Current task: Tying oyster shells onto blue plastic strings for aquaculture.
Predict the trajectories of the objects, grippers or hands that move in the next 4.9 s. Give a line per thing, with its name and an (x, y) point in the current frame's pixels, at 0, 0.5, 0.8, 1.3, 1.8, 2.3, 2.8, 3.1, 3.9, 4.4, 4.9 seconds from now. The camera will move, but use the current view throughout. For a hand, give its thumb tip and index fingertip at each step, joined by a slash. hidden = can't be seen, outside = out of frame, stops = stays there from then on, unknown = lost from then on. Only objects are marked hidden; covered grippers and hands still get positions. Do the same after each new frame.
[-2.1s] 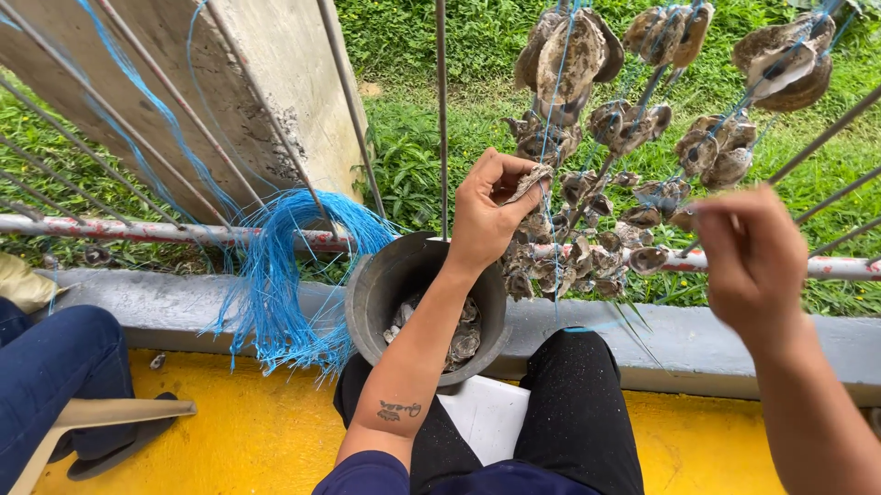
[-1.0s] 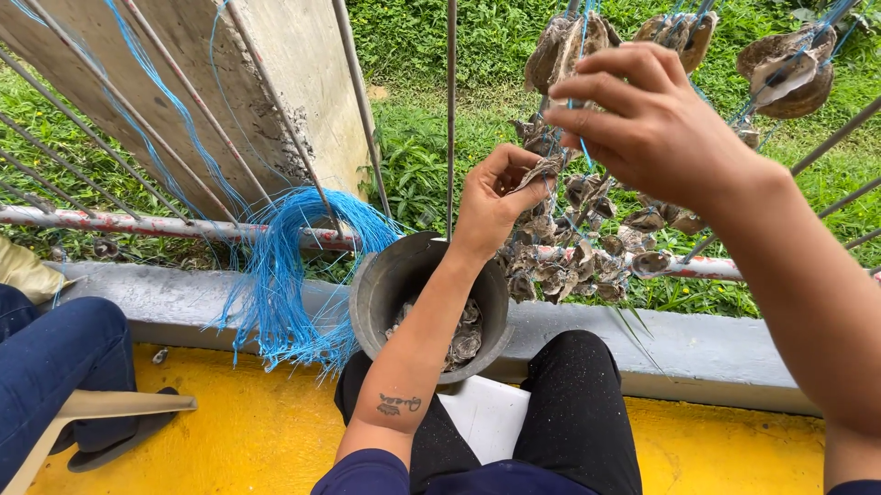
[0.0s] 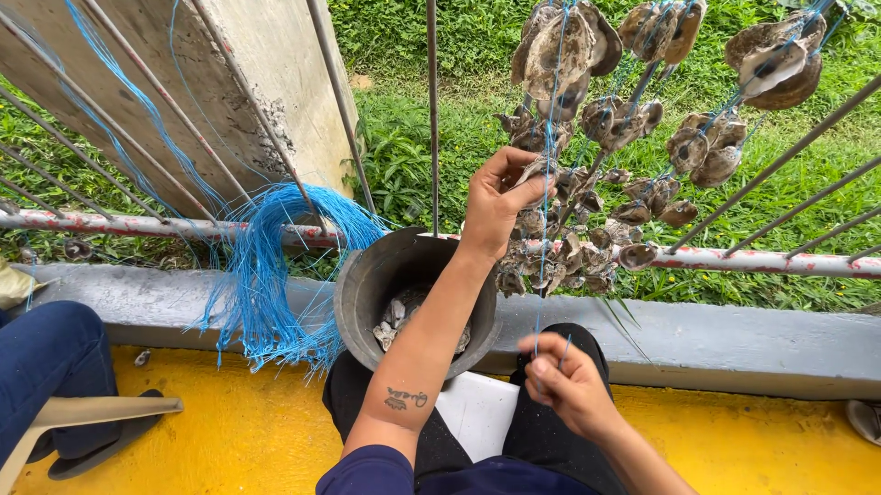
blue plastic string: (542, 254) (521, 284) (516, 292) (513, 309) (500, 316) (526, 294) (536, 298) (540, 300) (535, 292) (528, 289) (506, 295)
gray-brown oyster shell: (534, 170) (531, 171) (529, 171) (525, 181) (499, 159) stops
left hand: (547, 182)/(542, 166) (548, 181)/(540, 170) (541, 177)/(534, 166) (540, 192)/(535, 169) (429, 248)/(427, 239) (440, 299)/(436, 287) (451, 293)/(433, 286) (436, 295)/(429, 289) (451, 332)/(452, 323) (453, 344)/(463, 329) (444, 288)/(436, 282)
right hand: (540, 364)/(526, 357) (504, 403)/(495, 401) (509, 438)/(498, 433) (508, 429)/(495, 420) (575, 390)/(565, 386) (562, 393)/(556, 386) (563, 391)/(558, 385) (558, 387)/(553, 380) (553, 384)/(548, 376) (554, 384)/(550, 376) (558, 358)/(553, 348)

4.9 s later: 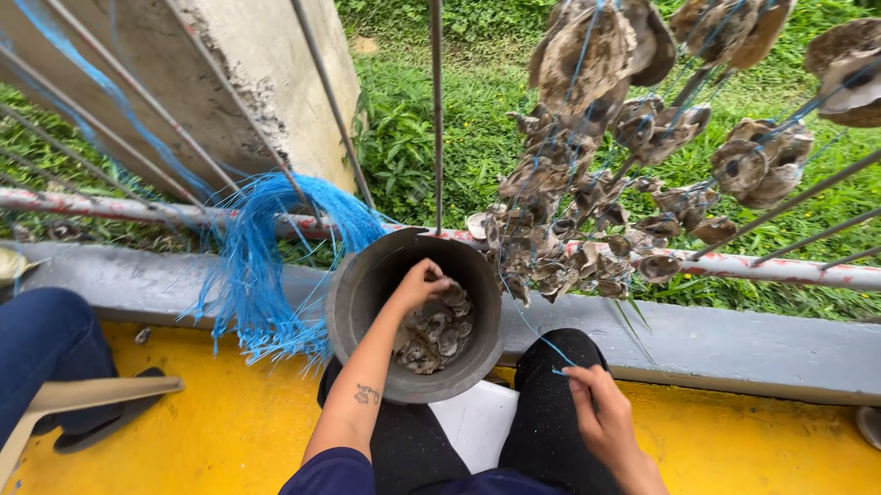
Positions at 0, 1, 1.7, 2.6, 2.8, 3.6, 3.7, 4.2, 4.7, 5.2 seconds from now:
blue plastic string: (518, 309) (529, 308) (521, 300) (496, 293) (490, 292) (499, 285) (502, 288) (502, 285) (492, 289) (489, 312)
white ridged oyster shell: hidden hidden hidden hidden hidden hidden hidden hidden (435, 261) (450, 278)
left hand: (448, 284)/(441, 277) (431, 288)/(430, 277) (443, 308)/(447, 298) (421, 266)/(422, 248) (419, 269)/(418, 252) (413, 333)/(415, 323) (414, 338)/(415, 330) (425, 309)/(415, 295) (421, 260)/(436, 257) (434, 275)/(449, 276)
right hand: (572, 383)/(568, 372) (556, 387)/(551, 379) (556, 381)/(551, 373) (559, 348)/(552, 338) (548, 346)/(543, 338) (548, 356)/(542, 348) (548, 357)/(543, 349) (555, 357)/(551, 349) (564, 336)/(565, 331) (573, 312)/(571, 306)

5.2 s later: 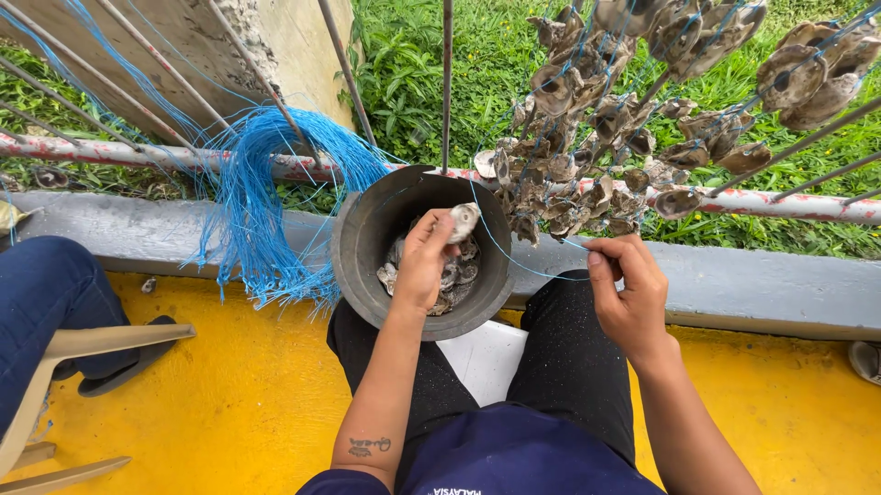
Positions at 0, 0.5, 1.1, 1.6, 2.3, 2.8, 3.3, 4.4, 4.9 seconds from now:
blue plastic string: (504, 254) (495, 261) (478, 221) (488, 219) (483, 218) (480, 228) (482, 240) (592, 272) (597, 280)
white ridged oyster shell: (461, 221) (406, 216) (524, 209) (530, 225) (567, 240) (597, 259) (599, 265) (547, 239) (543, 203)
left hand: (445, 218)/(460, 219) (411, 230)/(398, 238) (518, 213)/(541, 208) (532, 227)/(558, 220) (544, 235)/(555, 225) (574, 256)/(577, 244) (595, 272)/(592, 249) (552, 245)/(550, 234) (542, 214)/(547, 186)
right hand: (594, 253)/(591, 246) (611, 241)/(615, 237) (602, 236)/(605, 230) (593, 239)/(596, 231) (588, 248)/(594, 241) (570, 285)/(608, 222) (579, 257)/(585, 248) (794, 333)/(776, 336) (740, 357)/(729, 358)

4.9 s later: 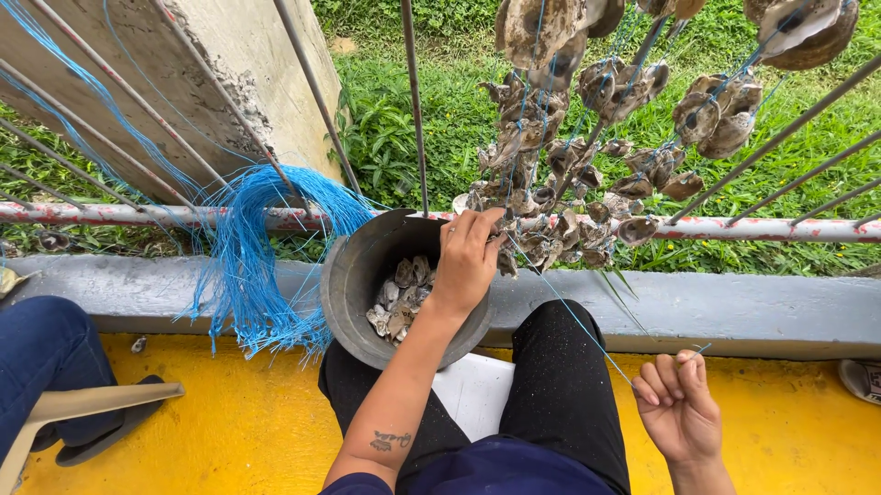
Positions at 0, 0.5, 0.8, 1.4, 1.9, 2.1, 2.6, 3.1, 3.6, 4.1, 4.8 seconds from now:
blue plastic string: (557, 296) (556, 299) (559, 299) (557, 294) (553, 308) (544, 305) (514, 272) (502, 239) (504, 238) (504, 237) (506, 244)
white ridged oyster shell: (501, 228) (497, 237) (491, 246) (483, 246) (488, 260) (489, 262) (483, 271) (479, 262) (481, 256) (486, 258) (492, 262)
left hand: (502, 239)/(502, 213) (502, 244)/(499, 232) (499, 249)/(495, 236) (493, 252)/(487, 242) (499, 260)/(497, 244) (500, 265)/(498, 251) (498, 275)/(494, 260) (491, 261)/(490, 247) (494, 260)/(492, 245) (499, 262)/(496, 248) (502, 265)/(499, 252)
right hand: (696, 360)/(686, 361) (702, 359)/(692, 361) (704, 351)/(691, 357) (725, 322)/(698, 321) (696, 299)/(690, 293) (621, 244)/(622, 235) (523, 213)/(505, 198) (544, 229)/(519, 209) (515, 244)/(521, 222) (539, 232)/(506, 221) (538, 246)/(509, 234)

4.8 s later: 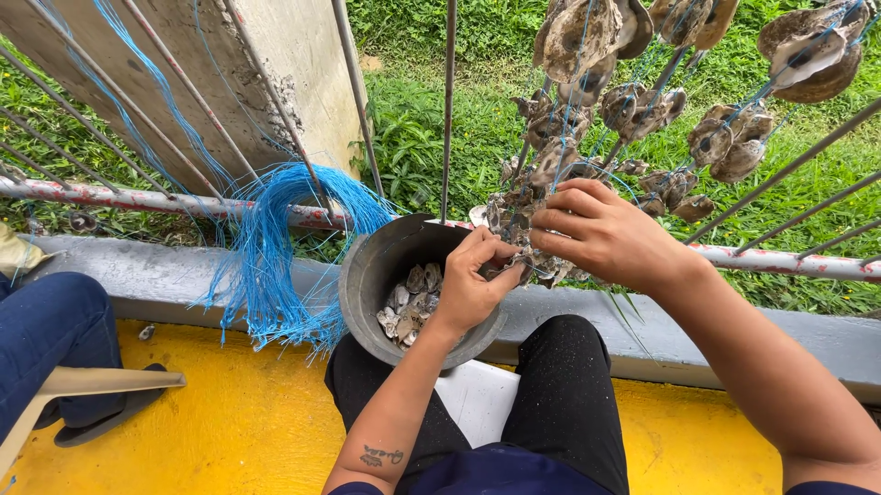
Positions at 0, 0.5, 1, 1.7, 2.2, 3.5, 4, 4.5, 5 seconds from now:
blue plastic string: (529, 247) (524, 287) (516, 313) (516, 319) (509, 330) (550, 296) (543, 287) (552, 281) (543, 288)
dark round oyster shell: hidden hidden hidden hidden hidden hidden hidden (433, 308) (437, 268)
left hand: (522, 268)/(520, 255) (525, 268)/(524, 256) (528, 262)/(524, 252) (534, 259)/(533, 248) (532, 257)/(531, 250) (402, 297)/(399, 292) (424, 306)/(420, 298) (432, 281)/(427, 274) (424, 261)/(428, 251)
right hand: (560, 250)/(533, 236) (510, 361)/(493, 352) (482, 435)/(476, 425) (480, 435)/(476, 442) (487, 432)/(482, 440) (558, 361)/(548, 353) (564, 349)/(554, 338) (568, 343)/(560, 333) (572, 334)/(568, 328)

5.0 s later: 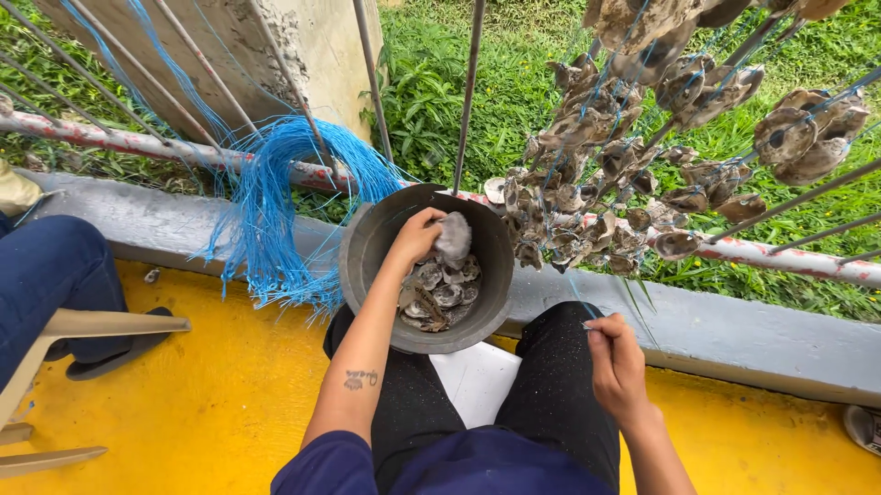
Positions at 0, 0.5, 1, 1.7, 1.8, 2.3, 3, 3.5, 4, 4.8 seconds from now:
blue plastic string: (569, 278) (563, 250) (566, 248) (546, 254) (546, 253) (551, 268) (529, 266) (531, 300) (529, 308) (538, 303)
dark round oyster shell: (453, 238) (500, 233) (525, 275) (545, 295) (545, 295) (550, 302) (531, 304) (528, 303) (514, 292) (507, 292)
left hand: (440, 230)/(445, 219) (486, 245)/(475, 220) (517, 260)/(509, 241) (538, 278)/(531, 257) (539, 279)/(533, 259) (549, 283)/(543, 262) (542, 309)/(535, 299) (533, 296)/(522, 288) (520, 289)/(518, 277) (518, 292)/(509, 289)
right hand: (595, 331)/(591, 324) (592, 289)/(590, 284) (587, 265)/(585, 259) (570, 282)/(563, 274) (571, 281)/(563, 274) (576, 274)/(556, 256) (550, 338)/(555, 333) (544, 373)/(547, 373) (562, 373)/(562, 370) (569, 335)/(570, 333)

